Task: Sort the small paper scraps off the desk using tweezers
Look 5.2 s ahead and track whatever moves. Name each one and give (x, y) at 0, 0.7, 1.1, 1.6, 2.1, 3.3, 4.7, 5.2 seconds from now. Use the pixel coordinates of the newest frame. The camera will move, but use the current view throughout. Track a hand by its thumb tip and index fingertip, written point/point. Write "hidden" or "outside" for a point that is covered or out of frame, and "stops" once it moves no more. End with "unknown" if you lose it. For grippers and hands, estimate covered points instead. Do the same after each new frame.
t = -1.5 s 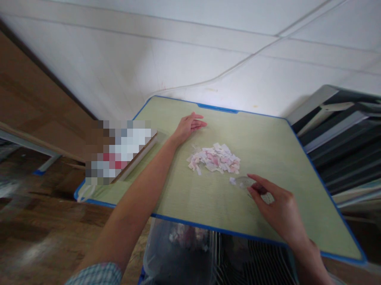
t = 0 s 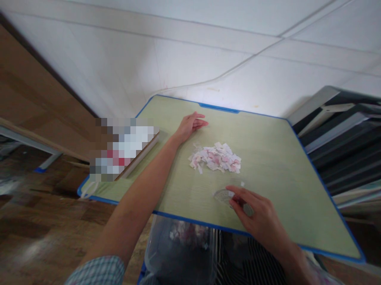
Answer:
clear plastic protractor: (226, 196) (226, 172) (223, 176) (221, 178) (212, 179) (214, 165) (216, 166) (216, 167)
right hand: (233, 199)/(224, 190) (229, 177)/(222, 169) (227, 179)/(220, 172) (225, 182)/(220, 175) (218, 181)/(211, 176) (218, 166)/(209, 160) (223, 168)/(213, 159) (223, 172)/(212, 164)

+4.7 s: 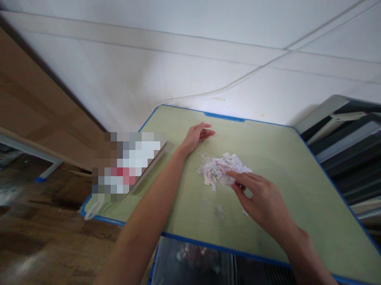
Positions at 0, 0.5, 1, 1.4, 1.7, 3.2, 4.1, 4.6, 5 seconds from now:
clear plastic protractor: (227, 180) (228, 181) (230, 191) (233, 190) (229, 198) (241, 198) (270, 222) (253, 212) (237, 186)
squarish white paper scrap: (245, 211) (245, 211) (245, 211) (245, 211) (245, 211) (245, 211) (245, 211) (248, 215) (254, 228)
right hand: (236, 183)/(224, 173) (236, 187)/(224, 178) (237, 190)/(224, 183) (241, 191)/(230, 183) (238, 198)/(225, 193) (247, 201)/(235, 193) (279, 223)/(265, 214) (261, 211)/(252, 216) (245, 191)/(240, 193)

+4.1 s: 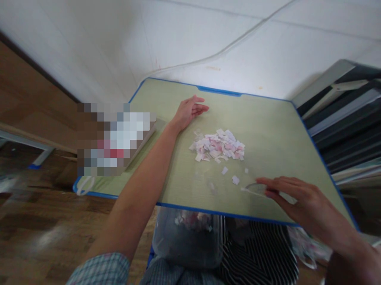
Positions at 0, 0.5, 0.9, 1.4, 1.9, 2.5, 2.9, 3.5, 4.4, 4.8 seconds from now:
clear plastic protractor: (257, 189) (242, 182) (229, 160) (238, 165) (245, 162) (239, 161) (250, 173) (246, 184) (264, 216) (285, 204)
squarish white paper scrap: (236, 180) (237, 184) (242, 195) (242, 195) (242, 195) (242, 195) (242, 195) (243, 196) (259, 219) hidden
small bunch of white paper scraps: hidden hidden hidden (238, 171) (238, 171) (238, 171) (242, 174) (248, 189) (272, 223) hidden
right hand: (265, 189)/(253, 183) (250, 180)/(241, 185) (236, 164)/(231, 166) (246, 165)/(240, 169) (250, 163)/(244, 166) (247, 163)/(242, 164) (254, 170)/(249, 174) (256, 184)/(246, 187) (275, 224)/(260, 218) (295, 213)/(283, 205)

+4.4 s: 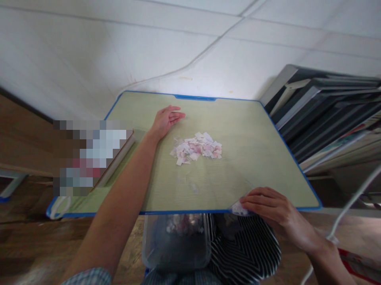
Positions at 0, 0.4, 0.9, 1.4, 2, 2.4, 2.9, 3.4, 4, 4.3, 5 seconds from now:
clear plastic protractor: (241, 206) (258, 192) (259, 207) (219, 173) (208, 161) (206, 168) (184, 176) (176, 197) (174, 204) (174, 204) (227, 156)
right hand: (250, 211)/(239, 209) (266, 198)/(256, 193) (268, 212)/(255, 206) (226, 173)/(218, 167) (213, 163)/(205, 159) (212, 169)/(204, 165) (191, 178)/(182, 170) (183, 195)/(172, 190) (180, 202)/(169, 198) (180, 202)/(170, 198) (231, 159)/(226, 152)

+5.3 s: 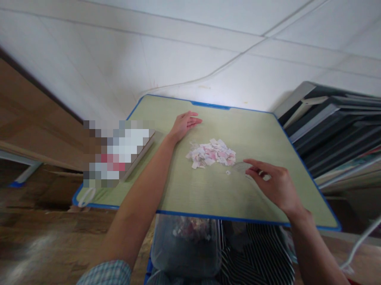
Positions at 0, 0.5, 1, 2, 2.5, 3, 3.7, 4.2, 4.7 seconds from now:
clear plastic protractor: (242, 168) (244, 165) (247, 174) (239, 180) (243, 179) (256, 209) (267, 211) (237, 173) (229, 179)
pink paper scrap: hidden hidden hidden (229, 170) (229, 170) (229, 170) (229, 170) (225, 174) (216, 181)
small white paper scrap: (228, 173) (228, 173) (228, 173) (232, 184) (234, 183) (246, 212) hidden hidden hidden
right hand: (248, 169)/(241, 162) (251, 167)/(244, 160) (254, 174)/(245, 167) (248, 180)/(236, 176) (250, 178)/(245, 180) (266, 209)/(257, 213) (276, 212)/(267, 209) (247, 174)/(238, 169) (237, 182)/(228, 175)

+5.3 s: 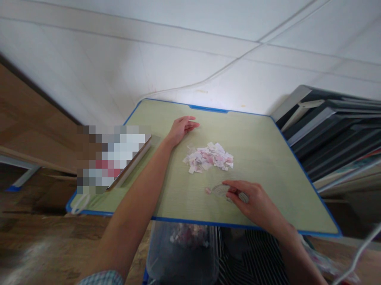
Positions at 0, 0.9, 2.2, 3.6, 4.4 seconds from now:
clear plastic protractor: (221, 190) (218, 189) (221, 181) (219, 179) (211, 180)
pink paper scrap: (208, 191) (206, 188) (194, 176) stops
right hand: (229, 192)/(220, 184) (227, 190)/(218, 182) (227, 183)/(218, 176) (223, 184)/(216, 175) (217, 182)/(207, 174)

